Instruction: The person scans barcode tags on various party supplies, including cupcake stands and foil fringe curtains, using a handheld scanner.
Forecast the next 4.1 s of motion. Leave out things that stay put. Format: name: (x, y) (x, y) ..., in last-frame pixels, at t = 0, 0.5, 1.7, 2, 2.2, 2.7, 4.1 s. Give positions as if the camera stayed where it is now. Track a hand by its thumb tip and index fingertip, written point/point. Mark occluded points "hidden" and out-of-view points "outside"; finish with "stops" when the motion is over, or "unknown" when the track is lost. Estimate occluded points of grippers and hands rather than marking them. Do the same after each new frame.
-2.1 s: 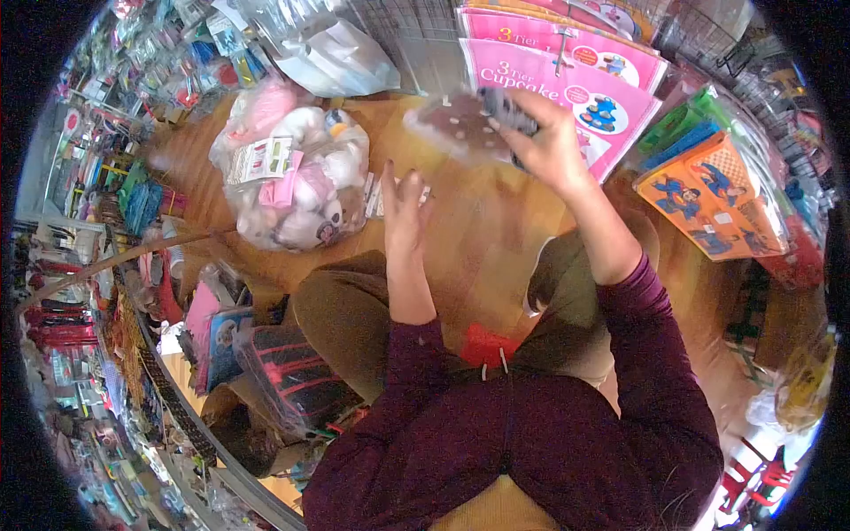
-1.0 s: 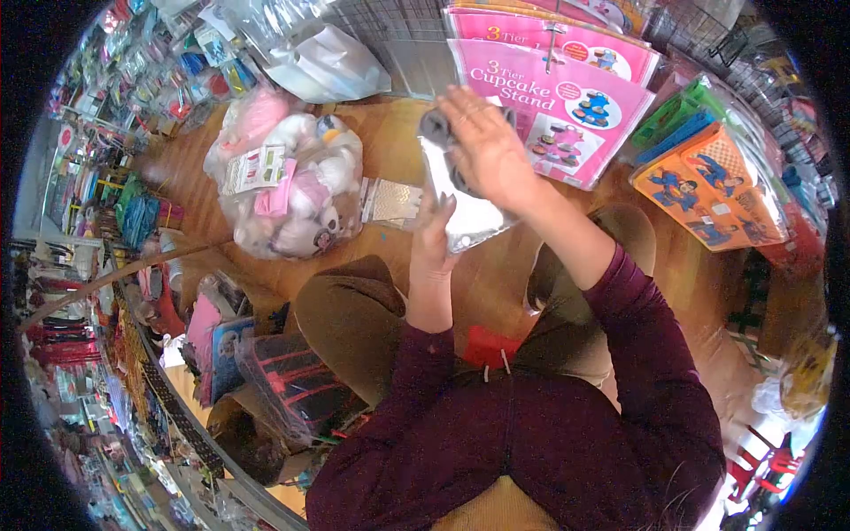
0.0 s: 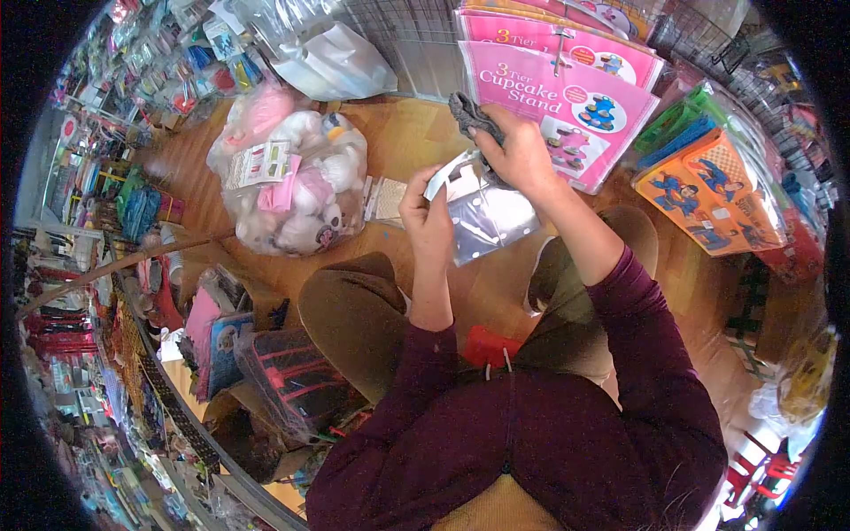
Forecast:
dark gray cloth: (475, 122) (435, 202) (551, 173) (602, 152) (644, 155) (601, 171) (661, 166)
black polka-dot packet: (485, 210) (474, 204) (475, 133) (545, 108) (592, 98) (560, 125) (606, 118)
left hand: (443, 181)/(447, 171) (469, 190)/(461, 173) (389, 81)/(420, 88) outside/(493, 21) unknown
right hand: (480, 133)/(484, 114) (445, 211)/(440, 175) (547, 168)/(556, 127) (591, 139)/(590, 127) (643, 128)/(638, 122) (602, 149)/(598, 145) (655, 153)/(655, 138)

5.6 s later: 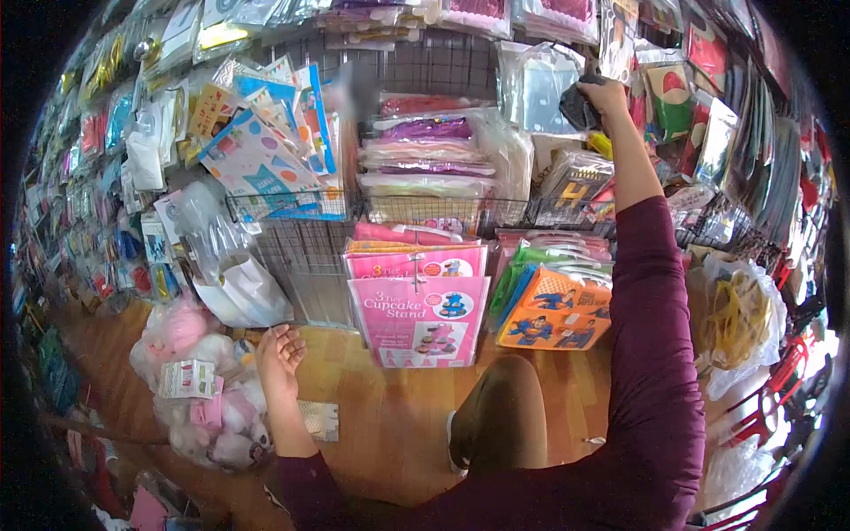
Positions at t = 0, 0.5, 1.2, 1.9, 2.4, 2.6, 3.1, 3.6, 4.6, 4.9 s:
dark gray cloth: (580, 106) (564, 125) (389, 337) (382, 347) (380, 322) (350, 350) (359, 370) (347, 371) (350, 348) (393, 316)
white and gold chevron packet: (316, 421) (316, 421) (316, 421) (305, 407) (334, 380) (341, 347) (376, 337) (368, 346) (353, 358) (360, 364)
left hand: (269, 331)/(283, 330) (254, 346)/(264, 345) (317, 426)/(317, 442) (321, 422)/(310, 436) (334, 397)/(331, 390) (333, 371)/(337, 355) (339, 360)/(349, 343) (336, 367)/(345, 355) (342, 377)/(329, 366) (334, 379)/(328, 367)
right hand: (577, 86)/(583, 90) (563, 104)/(573, 96) (379, 328)/(382, 325) (375, 344)/(376, 336) (382, 310)/(383, 303) (359, 365)/(351, 335) (361, 375)/(345, 347) (364, 393)/(342, 368) (370, 351)/(352, 333) (399, 301)/(384, 304)

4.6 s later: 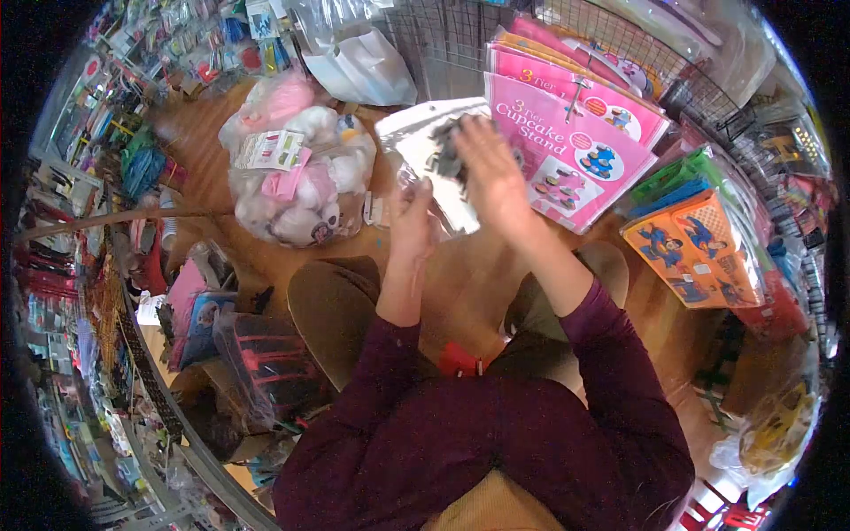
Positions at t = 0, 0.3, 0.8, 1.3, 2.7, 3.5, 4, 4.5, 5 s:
dark gray cloth: (453, 151) (525, 136) (520, 134) (439, 164) (510, 138) (560, 178) (502, 219) (607, 256) (591, 259)
white and gold chevron packet: (441, 165) (448, 175) (476, 148) (458, 170) (440, 167) (497, 215) (510, 252) (490, 191) (522, 190)
left hand: (429, 183)/(419, 164) (415, 182)/(415, 165) (447, 184)/(404, 145) (444, 186)/(444, 163) (420, 198)/(422, 165) (488, 208)/(493, 195) (501, 238)/(508, 221) (456, 193)/(449, 170) (476, 201)/(478, 165)
right hand: (477, 164)/(462, 133) (541, 122)/(520, 116) (490, 149)/(492, 140) (460, 180)/(451, 137) (521, 146)/(518, 128) (555, 192)/(559, 163) (504, 246)/(505, 206) (594, 249)/(609, 216) (578, 246)/(585, 223)

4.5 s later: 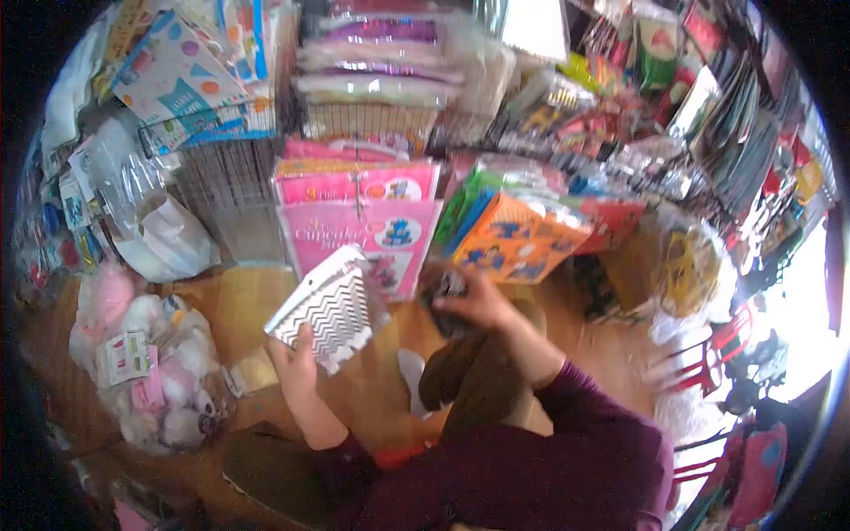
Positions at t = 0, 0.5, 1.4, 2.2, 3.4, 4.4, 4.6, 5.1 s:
dark gray cloth: (448, 300) (438, 311) (613, 113) (582, 58) (358, 256) (344, 274) (344, 278) (334, 272)
white and gold chevron packet: (328, 311) (355, 298) (567, 47) (545, 8) (535, 11) stops
gold polka-dot packet: (252, 373) (252, 373) (252, 373) (252, 373) (252, 373) (252, 373) (250, 367) (286, 337)
left hand: (305, 328)/(287, 312) (328, 326)/(312, 296) (293, 336)/(289, 292) (294, 326)/(293, 300) (269, 362)/(271, 362) (260, 374)/(245, 402) (258, 381)/(256, 389) (275, 353)/(274, 346)
right hand: (435, 302)/(431, 271) (423, 309)/(417, 289) (608, 95)/(611, 89) (583, 33)/(584, 30) (347, 251)/(349, 236) (334, 269)/(336, 265) (335, 275)/(335, 268) (325, 261)/(327, 253)

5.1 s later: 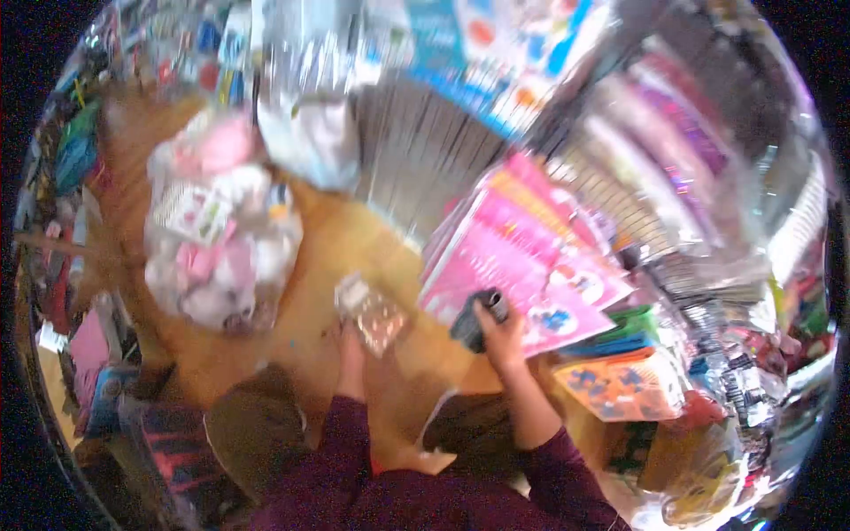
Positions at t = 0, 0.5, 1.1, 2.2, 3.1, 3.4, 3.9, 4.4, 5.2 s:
dark gray cloth: (477, 320) (413, 364) (386, 395) (467, 315) (443, 397) (434, 471) (553, 343) (525, 344) (525, 346)
gold polka-dot packet: (371, 315) (429, 313) (428, 375) (467, 406) (409, 388) (378, 359) (498, 365) (803, 241) (796, 212)
left hand: (348, 317)/(352, 308) (395, 347)/(404, 325) (405, 408)/(420, 375) (441, 392)/(455, 373) (423, 367)/(431, 355) (389, 371)/(399, 374) (474, 350)/(479, 345) unknown
right hand: (477, 305)/(482, 295) (404, 387)/(418, 342) (393, 417)/(390, 383) (459, 340)/(477, 297) (440, 407)/(436, 373) (423, 474)/(433, 437) (578, 332)/(569, 321) (544, 333)/(529, 324) (541, 340)/(529, 330)

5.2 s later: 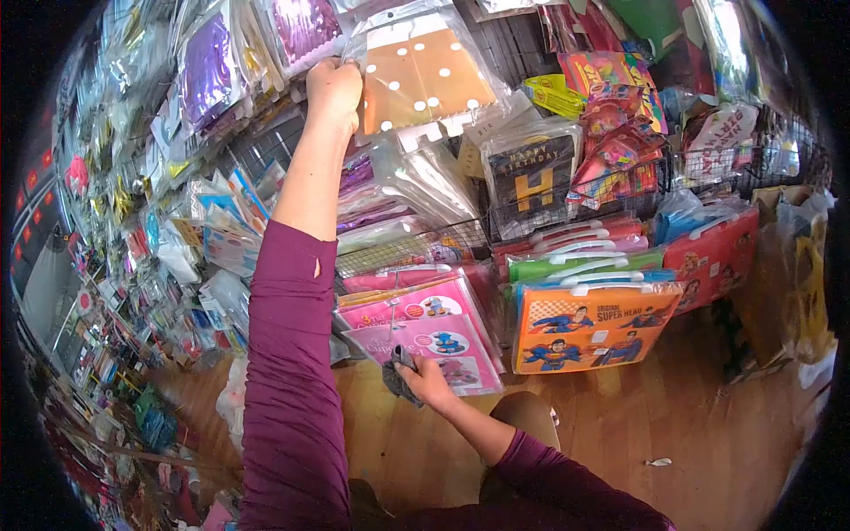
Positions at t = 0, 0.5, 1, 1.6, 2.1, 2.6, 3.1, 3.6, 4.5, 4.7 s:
dark gray cloth: (400, 376) (401, 378) (406, 371) (419, 365) (403, 369) (431, 354) (459, 344) (467, 221) (419, 51) (416, 45)
gold polka-dot packet: (422, 77) (423, 73) (438, 93) (438, 93) (438, 93) (436, 83) (443, 82) (342, 101) (440, 94) (435, 90)
left hand: (355, 62)/(362, 62) (360, 66)/(369, 68) (376, 110)/(352, 94) (345, 418)/(345, 420) (272, 263)/(278, 254) (406, 23)/(381, 17) (422, 34)/(396, 35) (290, 199)/(277, 167) (246, 311)/(252, 304) unknown
right hand: (399, 365)/(403, 365) (397, 368)/(405, 366) (405, 362)/(408, 359) (423, 343)/(425, 340) (407, 352)/(406, 354) (435, 338)/(431, 343) (469, 324)/(462, 329) (459, 208)/(472, 186) (392, 16)/(403, 18) (398, 4)/(412, 10)

